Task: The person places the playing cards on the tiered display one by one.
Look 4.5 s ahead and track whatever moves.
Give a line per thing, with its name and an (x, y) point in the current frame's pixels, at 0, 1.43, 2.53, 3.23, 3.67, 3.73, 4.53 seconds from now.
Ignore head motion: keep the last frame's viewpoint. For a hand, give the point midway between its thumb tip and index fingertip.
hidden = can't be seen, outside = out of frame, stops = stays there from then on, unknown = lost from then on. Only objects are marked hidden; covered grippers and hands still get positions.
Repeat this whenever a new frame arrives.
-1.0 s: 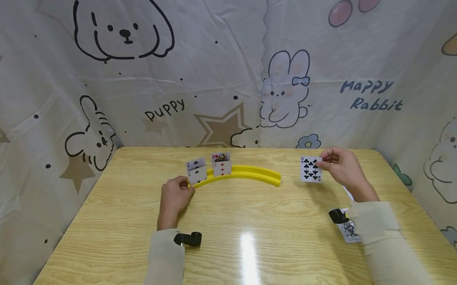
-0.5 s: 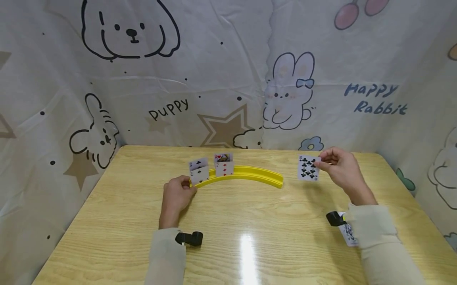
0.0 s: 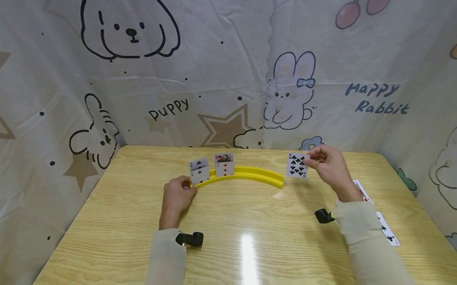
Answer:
ten of clubs playing card: (297, 165) (269, 159) (254, 158) stops
right hand: (304, 158) (277, 154) (261, 152) (257, 153) (258, 156) (258, 156) (265, 157)

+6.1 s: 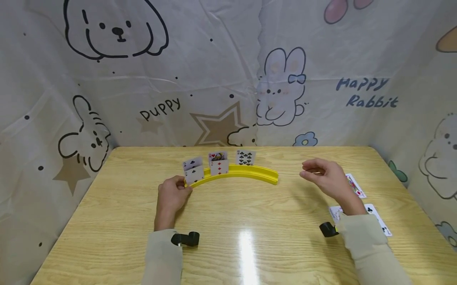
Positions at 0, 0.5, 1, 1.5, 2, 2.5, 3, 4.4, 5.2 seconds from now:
black-and-white joker playing card: (337, 214) (337, 214) (337, 214) (337, 214) (337, 214) (337, 214) (346, 223) (345, 221) (334, 198)
right hand: (299, 168) (314, 179) (326, 189) (336, 196) (338, 202) (340, 207) (340, 208) (339, 202) (333, 184)

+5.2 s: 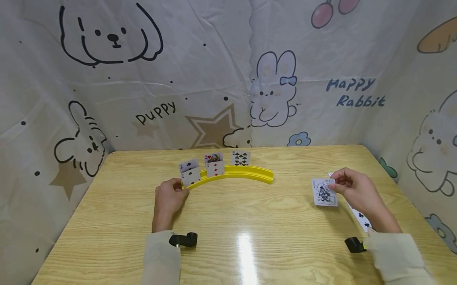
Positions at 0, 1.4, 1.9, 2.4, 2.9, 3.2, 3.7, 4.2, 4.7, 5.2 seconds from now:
black-and-white joker playing card: (325, 193) (300, 174) (285, 169) (273, 165) (264, 165) (257, 164) (250, 164) (244, 165) (240, 166) (240, 167)
right hand: (326, 181) (305, 166) (291, 162) (280, 160) (271, 159) (265, 159) (257, 159) (251, 160) (247, 161) (246, 162)

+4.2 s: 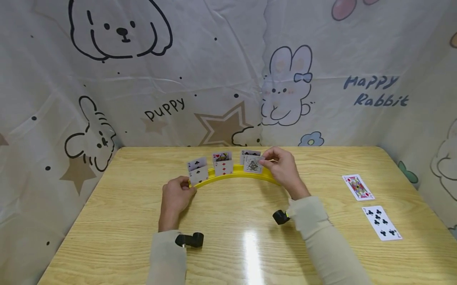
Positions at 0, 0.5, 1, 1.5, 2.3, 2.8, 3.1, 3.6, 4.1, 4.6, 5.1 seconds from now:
right hand: (260, 159) (256, 161) (255, 161) (255, 164) (267, 165) (278, 163) (286, 163) (302, 164) (315, 165) (328, 170) (338, 170)

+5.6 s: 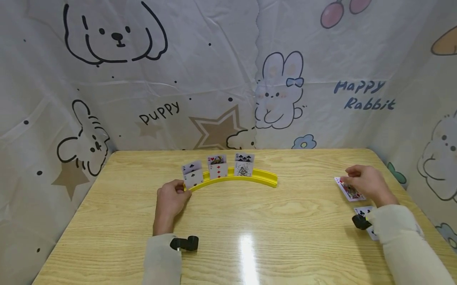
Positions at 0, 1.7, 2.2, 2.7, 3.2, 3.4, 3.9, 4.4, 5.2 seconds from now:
jack of diamonds playing card: (350, 188) (350, 188) (350, 188) (349, 186) (346, 182) (344, 180) (332, 173) (322, 170) (300, 166)
right hand: (339, 174) (344, 178) (344, 179) (347, 176) (346, 170) (344, 167) (336, 162) (327, 159) (306, 157)

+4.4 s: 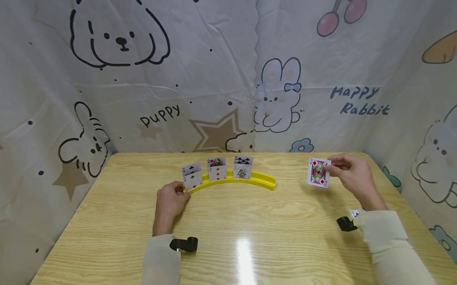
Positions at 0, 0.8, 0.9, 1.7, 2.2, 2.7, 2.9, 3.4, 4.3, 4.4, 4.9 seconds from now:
jack of diamonds playing card: (318, 173) (298, 168) (295, 168) (275, 165) (270, 164) (268, 165) stops
right hand: (324, 163) (303, 159) (301, 159) (282, 158) (277, 158) (275, 160) (275, 160) (274, 163) (280, 166) (283, 166) (297, 169)

